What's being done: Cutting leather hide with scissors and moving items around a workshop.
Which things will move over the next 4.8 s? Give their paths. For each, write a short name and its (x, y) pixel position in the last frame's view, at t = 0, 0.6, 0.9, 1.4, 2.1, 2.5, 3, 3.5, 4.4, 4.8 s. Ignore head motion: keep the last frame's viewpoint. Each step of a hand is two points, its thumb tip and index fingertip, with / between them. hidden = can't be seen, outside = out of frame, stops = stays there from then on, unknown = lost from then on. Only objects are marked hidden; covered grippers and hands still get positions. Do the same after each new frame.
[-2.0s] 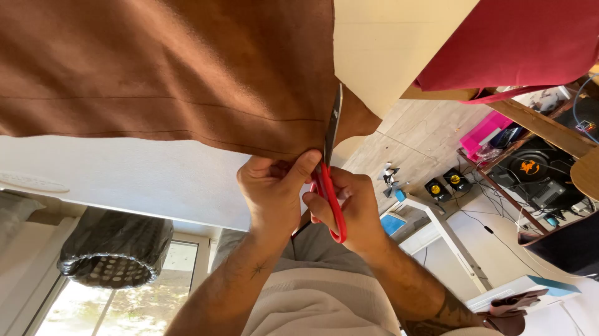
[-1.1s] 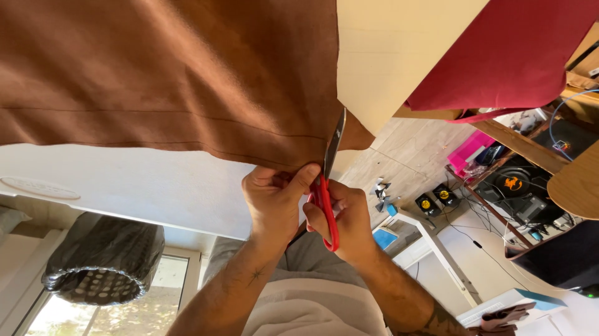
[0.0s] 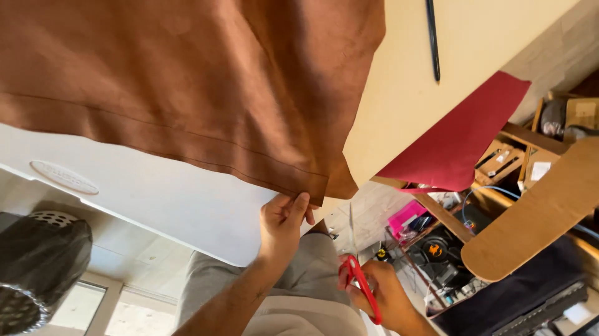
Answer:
red-handled scissors: (354, 259) (381, 226) (359, 216) (344, 210) (349, 206) (347, 209) (337, 205) (336, 206) (323, 203) (324, 204)
large brown leather hide: (225, 84) (276, 117) (286, 127) (296, 140) (298, 148) (296, 147) (295, 149) stops
left hand: (304, 194)/(313, 210) (311, 200)/(317, 218) (313, 204)/(315, 212) (314, 204)/(314, 213) (314, 205)/(314, 214) (312, 206)/(313, 215) (312, 208)/(313, 215) stops
right hand: (349, 285)/(345, 287) (391, 248)/(384, 241) (364, 238)/(369, 232) (345, 232)/(354, 224) (355, 226)/(358, 218) (356, 235)/(359, 227) (346, 228)/(353, 220) (339, 229)/(352, 223) (332, 230)/(342, 222) (330, 229)/(345, 223)

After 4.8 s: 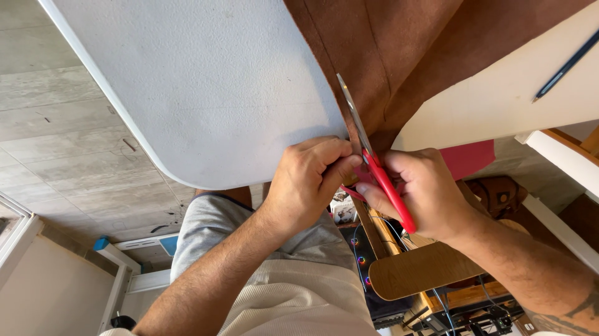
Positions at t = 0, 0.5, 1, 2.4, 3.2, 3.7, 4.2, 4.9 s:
red-handled scissors: (369, 156) (367, 148) (370, 142) (366, 126) (365, 107) (359, 87) (359, 88) (352, 80)
large brown leather hide: (407, 49) (410, 42) (416, 40) (422, 15) (431, 6) outside outside outside
thin brown leather strip: (354, 138) (354, 134) (358, 135) (354, 120) (355, 112) (355, 100) (355, 99) (323, 50)
left hand: (362, 157)/(351, 165) (362, 157)/(353, 163) (361, 161)/(351, 170) (354, 162)/(344, 172) (353, 165)/(348, 172) (353, 162)/(348, 170) (354, 166)/(347, 173) outside/(303, 18)
right hand: (358, 190)/(381, 193) (365, 185)/(379, 185) (360, 179)/(380, 185) (363, 158)/(388, 172) (358, 142)/(397, 152) (351, 138)/(356, 127) (351, 125)/(379, 142) (342, 119)/(359, 126)

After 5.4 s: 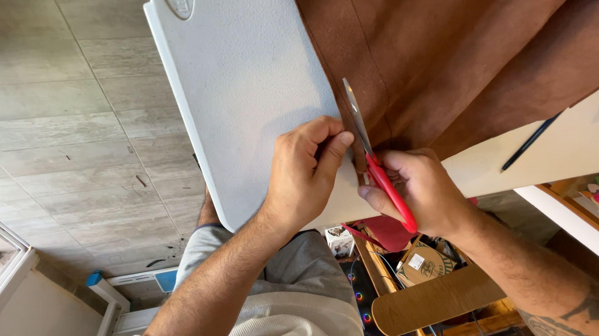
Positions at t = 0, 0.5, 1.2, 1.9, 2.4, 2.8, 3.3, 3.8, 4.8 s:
red-handled scissors: (371, 159) (371, 164) (367, 146) (362, 128) (362, 128) (360, 120) (357, 111) (357, 110) (349, 98)
large brown leather hide: (440, 65) (442, 68) (444, 68) (445, 55) (443, 56) (449, 48) (451, 46) (457, 34) (454, 36)
thin brown leather strip: (357, 152) (356, 156) (356, 151) (349, 124) (348, 125) (349, 118) (348, 114) (345, 108) (340, 101)
left hand: (347, 130)/(345, 144) (345, 132)/(344, 146) (348, 133)/(348, 146) (347, 138)/(346, 145) (346, 139)/(342, 151) (346, 139)/(346, 149) (343, 142)/(342, 151) (346, 146)/(345, 153) (344, 146)/(339, 161)
right hand: (363, 191)/(377, 188) (358, 187)/(380, 197) (355, 183)/(380, 190) (356, 170)/(377, 165) (353, 164)/(377, 163) (355, 160)/(379, 158) (349, 147)/(379, 149) (350, 150)/(380, 151) (344, 134)/(379, 142)

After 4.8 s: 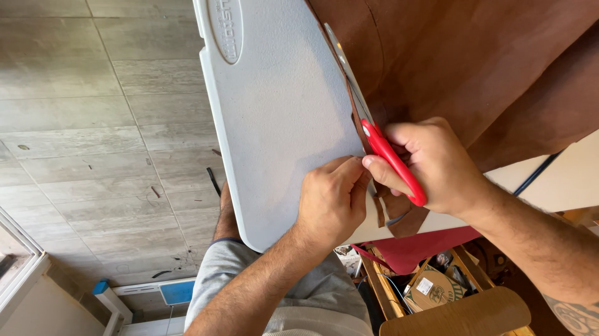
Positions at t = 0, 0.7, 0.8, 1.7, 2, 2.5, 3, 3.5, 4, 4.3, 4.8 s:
red-handled scissors: (368, 129) (362, 112) (362, 112) (362, 101) (363, 99) (363, 109) (359, 135) (593, 276) (355, 164) (349, 162) (338, 98)
large brown leather hide: (463, 75) (468, 70) (468, 70) (472, 63) (474, 65) (472, 67) (479, 38) (479, 38) (479, 38) (479, 38) (490, 23)
thin brown leather strip: (359, 131) (357, 124) (357, 123) (361, 124) (362, 124) (361, 128) (336, 164) (452, 131) (506, 39) stops
left hand: (362, 171)/(357, 184) (363, 173)/(370, 176) (362, 174)/(369, 178) (364, 178)/(369, 179) (363, 182)/(368, 183) (361, 182)/(373, 181) (351, 197)/(342, 205) (455, 182)/(501, 143) outside outside outside
right hand: (363, 161)/(395, 170) (354, 145)/(377, 152) (354, 146)/(378, 153) (355, 146)/(357, 134) (354, 138)/(358, 134) (355, 144)/(370, 149) (353, 177)/(354, 158) (567, 332)/(506, 267) (350, 194)/(347, 177) (344, 189)/(341, 176) (326, 134)/(327, 117)

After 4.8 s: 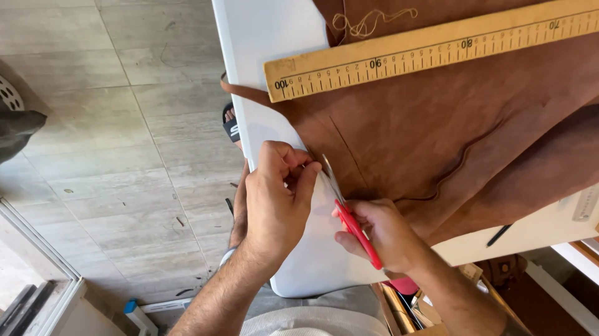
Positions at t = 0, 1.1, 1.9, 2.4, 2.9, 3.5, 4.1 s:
red-handled scissors: (343, 208) (346, 195) (378, 318) (414, 323) (427, 311) (424, 295) (423, 299)
large brown leather hide: (454, 131) (428, 132) (443, 168) (443, 168) (442, 197) (444, 215) (440, 217)
left hand: (313, 166)/(295, 165) (308, 163)/(293, 170) (361, 244)/(339, 221) (385, 270)/(373, 253) (404, 284)/(395, 285) (412, 288)/(400, 278) (415, 288)/(403, 279)
right hand: (335, 238)/(335, 219) (341, 225)/(344, 210) outside/(371, 330) outside/(406, 331) (432, 330)/(426, 324) (427, 321)/(427, 307) (429, 326)/(423, 310)

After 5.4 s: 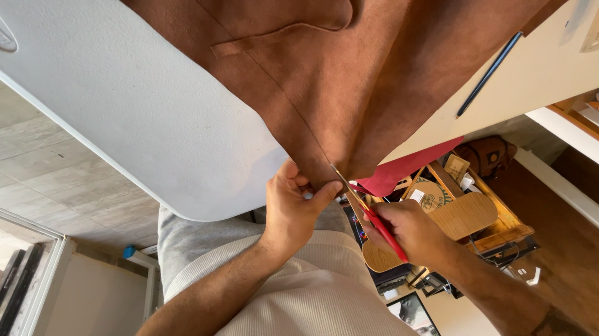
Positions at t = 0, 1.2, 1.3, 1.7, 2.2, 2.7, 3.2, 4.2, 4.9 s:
red-handled scissors: (367, 211) (358, 199) (358, 200) (357, 205) (354, 198) (356, 203) (349, 196) (356, 197) (345, 184)
large brown leather hide: (346, 70) (345, 66) (344, 64) (342, 60) (343, 57) (347, 53) (343, 48) (338, 34) (335, 35)
left hand: (338, 186)/(318, 177) (325, 183)/(306, 166) (326, 183)/(306, 165) (328, 177)/(303, 157) (328, 180)/(303, 159) (327, 180)/(305, 158) (323, 171)/(298, 144) (325, 172)/(304, 153) (325, 175)/(303, 148)
right hand: (365, 230)/(369, 225) (358, 222)/(361, 211) (357, 221)/(362, 216) (352, 227)/(359, 221) (347, 215)/(358, 212) (351, 219)/(356, 219) (341, 221)/(351, 218) (351, 220)/(355, 215) (342, 213)/(352, 208)

